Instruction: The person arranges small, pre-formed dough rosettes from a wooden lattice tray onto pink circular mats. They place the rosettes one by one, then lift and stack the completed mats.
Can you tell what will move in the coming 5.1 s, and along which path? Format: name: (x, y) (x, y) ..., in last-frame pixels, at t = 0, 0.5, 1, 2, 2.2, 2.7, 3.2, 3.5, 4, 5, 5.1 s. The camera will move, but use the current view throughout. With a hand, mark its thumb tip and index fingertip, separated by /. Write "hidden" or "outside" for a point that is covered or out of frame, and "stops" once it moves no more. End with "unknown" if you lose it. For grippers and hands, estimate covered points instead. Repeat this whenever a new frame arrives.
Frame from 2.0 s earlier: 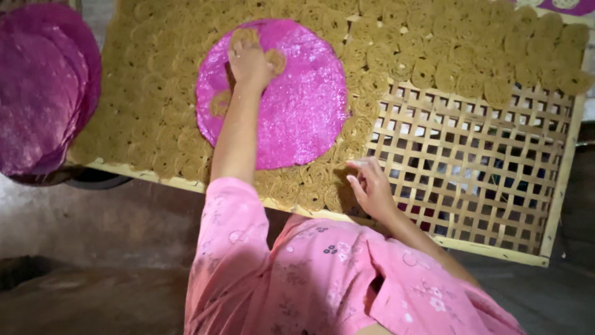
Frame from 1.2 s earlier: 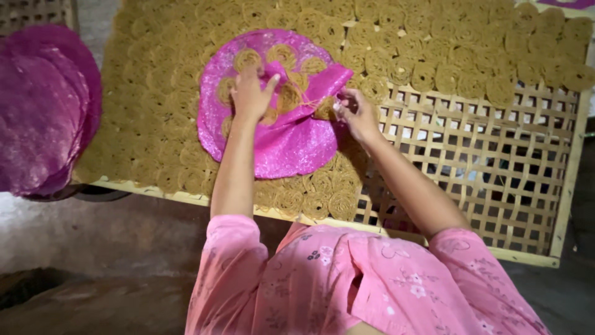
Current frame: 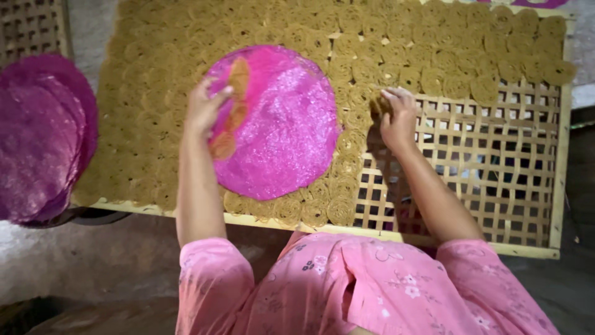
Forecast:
pink circular mat: (274, 123) (282, 124) (260, 122) (258, 114) (258, 114) (258, 114) (258, 114) (258, 114) (254, 117) (107, 115) (121, 118)
dough rosette: (239, 76) (321, 90) (396, 92) (378, 119) (384, 115) (377, 115) (377, 115) (377, 115) (377, 115) hidden hidden
dough rosette: (234, 114) (297, 121) (365, 122) (334, 160) (336, 161) (366, 146) (374, 132) (373, 138) (373, 138) hidden hidden
dough rosette: (222, 145) (275, 161) (219, 145) (219, 145) (219, 145) (219, 145) (215, 139) (253, 177) (366, 167) hidden hidden
left hand: (232, 90)/(226, 77) (261, 108)/(267, 90) (329, 118)/(318, 77) (319, 150)/(332, 143) (323, 151)/(333, 142) (289, 145)/(293, 124) (215, 137)/(208, 131) (252, 165)/(254, 161) (314, 161)/(297, 128) (76, 143)/(59, 144) (96, 132)/(72, 125)
right hand: (385, 114)/(379, 94) (332, 92)/(330, 88) (404, 93)/(405, 83) (385, 117)/(388, 109) (385, 115)/(393, 104) (368, 146)/(370, 138) (377, 134)/(382, 122) (354, 154)/(356, 147) (364, 164)/(362, 149) (325, 137)/(324, 131) (329, 126)/(330, 122)

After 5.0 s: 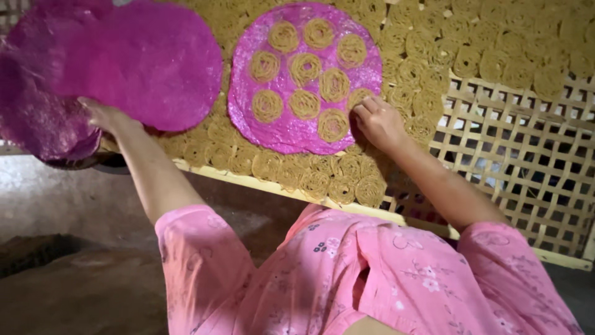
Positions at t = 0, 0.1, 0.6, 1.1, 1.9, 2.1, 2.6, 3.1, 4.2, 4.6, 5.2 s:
pink circular mat: (144, 65) (158, 68) stops
dough rosette: (361, 100) (359, 99) (398, 148) (401, 132) (401, 132) (401, 132) hidden hidden hidden hidden hidden
dough rosette: (333, 125) (333, 125) (324, 113) (377, 154) (389, 161) (389, 161) hidden hidden hidden hidden hidden
dough rosette: (334, 85) (334, 85) (334, 85) (334, 85) (334, 85) (338, 76) (418, 96) (443, 77) (433, 90) hidden hidden
dough rosette: (351, 50) (351, 50) (351, 50) (351, 50) (351, 50) (351, 50) (351, 50) (351, 50) (467, 90) (454, 93) (454, 93)
dough rosette: (318, 33) (318, 33) (318, 33) (318, 33) (318, 33) (318, 33) (318, 33) (318, 33) (304, 38) (421, 97) (489, 97)
dough rosette: (305, 68) (305, 68) (305, 68) (305, 68) (305, 68) (305, 68) (305, 68) (305, 68) (305, 68) (305, 68) (295, 56)
left hand: (112, 92)/(95, 92) (131, 83)/(110, 73) (324, 112)/(316, 94) (349, 138)/(345, 125) (314, 63)/(307, 48) (317, 74)/(312, 65) (376, 90)/(370, 78) (313, 56)/(310, 49) (294, 44)/(282, 27) (389, 78)/(382, 71) (292, 81)/(288, 62)
right hand: (358, 115)/(357, 108) (363, 103)/(364, 100) (410, 148)/(410, 139) (387, 149)/(380, 147) (393, 179)/(402, 161) (399, 169)/(405, 156) (416, 102)/(416, 92) (436, 91)/(452, 70) (458, 94)/(473, 80) (440, 95)/(430, 91) (477, 99)/(491, 91)

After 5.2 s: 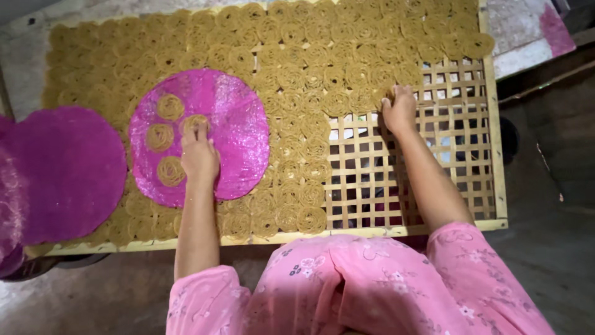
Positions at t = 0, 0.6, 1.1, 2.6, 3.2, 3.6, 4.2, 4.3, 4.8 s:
dough rosette: (390, 97) (359, 100) hidden hidden hidden hidden hidden hidden hidden
dough rosette: (195, 127) (191, 125) (407, 103) (407, 105) (407, 105) hidden hidden hidden hidden
dough rosette: (205, 170) (205, 170) (211, 159) (435, 75) (432, 75) hidden hidden hidden hidden
dough rosette: (169, 107) (169, 107) (169, 107) (169, 107) (169, 107) (169, 107) (203, 100) (289, 135) (437, 100)
left hand: (211, 141)/(200, 125) (207, 118)/(197, 114) (221, 155)/(201, 138) (256, 174)/(248, 164) (249, 174)/(243, 165) (189, 148)/(178, 142) (214, 107)/(211, 106) (285, 133)/(276, 124) (166, 179)/(149, 169)
right hand: (384, 99)/(393, 89) (330, 132)/(328, 121) (402, 103)/(407, 90) (432, 78)/(442, 63) (436, 72)/(448, 51) (441, 76)/(458, 48) (329, 133)/(327, 121) (320, 130)/(313, 123) (434, 102)/(440, 90)

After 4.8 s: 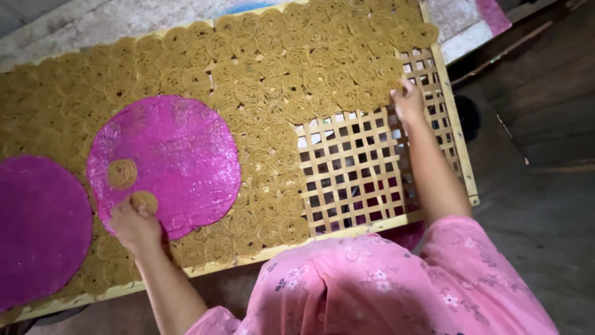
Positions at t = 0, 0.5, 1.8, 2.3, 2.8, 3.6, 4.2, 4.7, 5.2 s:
pink circular mat: (33, 231) (33, 231) (33, 231) (33, 231) (33, 231) (33, 231) (33, 231) (33, 231) (1, 265)
pink circular mat: (164, 167) (168, 175) (299, 167) (289, 176) (289, 176) (299, 174) (326, 161) (233, 124) (112, 187)
dough rosette: (142, 203) (193, 188) (354, 91) hidden hidden hidden hidden hidden hidden
dough rosette: (122, 173) (122, 173) (122, 173) (251, 141) (281, 111) (396, 70) hidden hidden hidden
left hand: (142, 207)/(123, 200) (206, 191)/(202, 182) (342, 214)/(340, 185) (288, 197)/(282, 186) (266, 200)/(258, 187) (244, 191)/(228, 181) (272, 169)/(254, 157) (177, 166)/(167, 158) (62, 252)/(30, 259)
right hand: (393, 93)/(396, 80) (340, 124)/(342, 129) (345, 94)/(344, 85) (251, 161)/(249, 156) (300, 96)/(298, 96) (400, 73)/(409, 52) (393, 105)/(399, 90) (371, 118)/(368, 110) (353, 114)/(352, 102)

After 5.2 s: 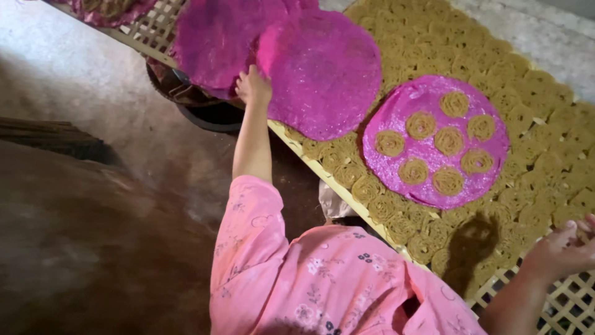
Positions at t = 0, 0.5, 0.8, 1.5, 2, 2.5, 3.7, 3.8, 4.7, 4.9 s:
pink circular mat: (273, 48) (248, 50) hidden hidden hidden hidden hidden hidden hidden hidden
pink circular mat: (319, 74) (241, 40) (229, 21) (236, 48) stops
dough rosette: (477, 162) (477, 162) (477, 162) (464, 148) outside hidden hidden hidden hidden hidden
dough rosette: (448, 140) (448, 140) (448, 140) (448, 140) (451, 134) (550, 166) hidden hidden hidden hidden
dough rosette: (454, 104) (454, 104) (454, 104) (454, 104) (454, 104) (454, 104) (417, 87) (411, 84) (516, 209) (503, 207)
dough rosette: (481, 128) (481, 128) (481, 128) (481, 128) (481, 128) (481, 128) (481, 128) (481, 128) (481, 128) (439, 98)
left hand: (265, 77)/(251, 62) (167, 17)/(153, 0) (230, 44)/(209, 22) (425, 132)/(421, 117) (419, 125)/(417, 115) (487, 153)/(490, 143) (410, 96)/(405, 81) (405, 91)/(398, 80) (445, 102)/(446, 83) (424, 95)/(422, 77)
right hand: (569, 227)/(587, 219) (569, 238)/(577, 229) (484, 180)/(491, 174) (458, 155)/(461, 155) outside outside (588, 245)/outside (539, 224)/(556, 213) (527, 214)/(533, 203) (513, 214)/(522, 201)

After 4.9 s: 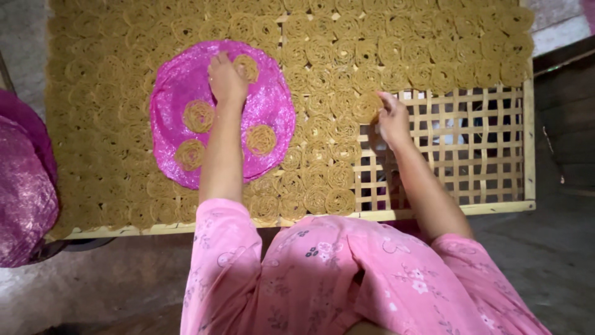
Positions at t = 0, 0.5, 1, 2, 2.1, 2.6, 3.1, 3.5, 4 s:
dough rosette: (369, 107) (370, 101) (370, 95) hidden hidden hidden hidden hidden hidden
dough rosette: (245, 69) (319, 95) (372, 120) (362, 112) (362, 112) hidden hidden hidden hidden
dough rosette: (260, 140) (260, 140) (261, 129) (361, 135) (361, 134) (361, 134) hidden hidden hidden
dough rosette: (254, 149) (254, 149) (254, 149) (222, 140) (222, 140) (348, 161) (364, 150) stops
dough rosette: (191, 154) (191, 154) (191, 154) (191, 154) (191, 154) (191, 154) (191, 129) (251, 136) (365, 177)
left hand: (240, 69)/(225, 57) (314, 90)/(308, 82) (255, 134)/(247, 118) (215, 141)/(209, 128) (216, 139)/(213, 132) (257, 140)/(247, 122) (188, 132)/(180, 128) (251, 142)/(247, 136) (307, 150)/(302, 134)
right hand: (379, 107)/(376, 92) (360, 101)/(361, 90) (373, 122)/(378, 109) (364, 140)/(369, 128) (363, 138)/(371, 123) (346, 162)/(342, 152) (364, 157)/(372, 139) (367, 153)/(373, 140) (366, 176)/(364, 165)

